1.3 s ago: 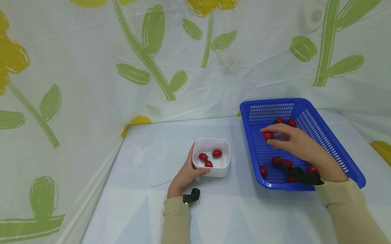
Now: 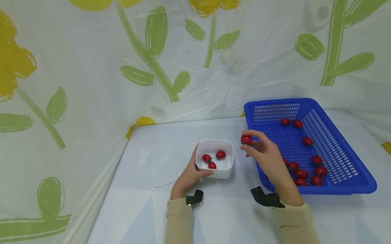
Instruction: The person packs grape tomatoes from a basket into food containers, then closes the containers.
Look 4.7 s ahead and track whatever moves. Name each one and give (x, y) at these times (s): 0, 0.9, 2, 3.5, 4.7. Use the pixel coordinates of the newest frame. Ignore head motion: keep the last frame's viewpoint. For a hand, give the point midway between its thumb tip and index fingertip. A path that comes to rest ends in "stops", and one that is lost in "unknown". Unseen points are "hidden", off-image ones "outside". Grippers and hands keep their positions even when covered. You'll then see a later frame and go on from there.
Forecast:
red grape tomato: (246, 140) (232, 146) (220, 155) (223, 160) (222, 162)
right hand: (242, 139) (227, 147) (215, 156) (215, 156) (241, 143)

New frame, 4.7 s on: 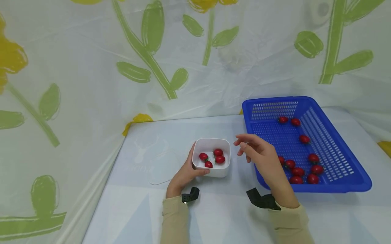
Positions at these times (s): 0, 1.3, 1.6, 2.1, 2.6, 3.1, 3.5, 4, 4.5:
red grape tomato: (280, 161) (280, 161) (280, 161) (280, 161) (277, 161) (275, 159) (275, 155) (275, 146) (269, 143)
right hand: (238, 141) (265, 145) (270, 152) (276, 158) (274, 162) (273, 162) (272, 157) (271, 149) (265, 145)

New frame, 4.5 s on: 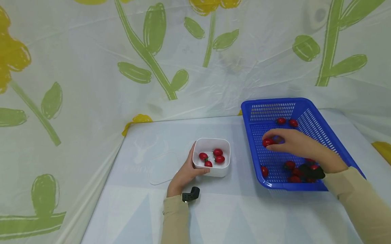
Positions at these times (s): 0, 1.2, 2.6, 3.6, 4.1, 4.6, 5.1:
red grape tomato: (268, 142) (245, 144) (226, 151) (219, 158) stops
right hand: (264, 144) (241, 145) (222, 153) (215, 160) stops

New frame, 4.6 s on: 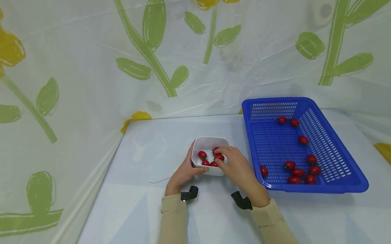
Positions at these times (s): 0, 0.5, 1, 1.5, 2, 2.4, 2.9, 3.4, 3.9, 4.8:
red grape tomato: (264, 171) (264, 171) (264, 171) (264, 171) (264, 171) (264, 171) (264, 171) (264, 171) (265, 174) (268, 178)
right hand: (214, 158) (213, 158) (209, 169) (220, 176) (239, 164) (258, 158) (269, 166) (265, 170) (263, 172) (266, 181)

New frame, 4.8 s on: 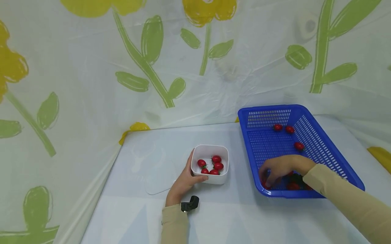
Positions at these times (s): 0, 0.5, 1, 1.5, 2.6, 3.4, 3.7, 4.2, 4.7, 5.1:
red grape tomato: (265, 183) (265, 182) (268, 176) (276, 163) (271, 154) (251, 155) (241, 151) (228, 148) (215, 153) (211, 157)
right hand: (265, 187) (265, 188) (267, 182) (272, 166) (269, 154) (249, 156) (240, 152) (226, 149) (213, 154) (208, 159)

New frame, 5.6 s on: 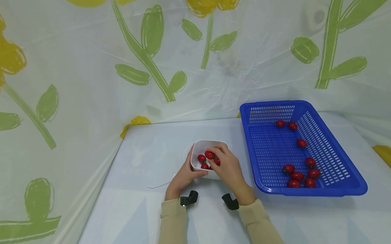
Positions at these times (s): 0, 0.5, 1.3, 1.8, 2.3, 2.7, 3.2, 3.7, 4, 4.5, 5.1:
right hand: (207, 156) (207, 156) (208, 152) (201, 160) (198, 172) (213, 177) (246, 168) (276, 165) (285, 165) (287, 166) (284, 172)

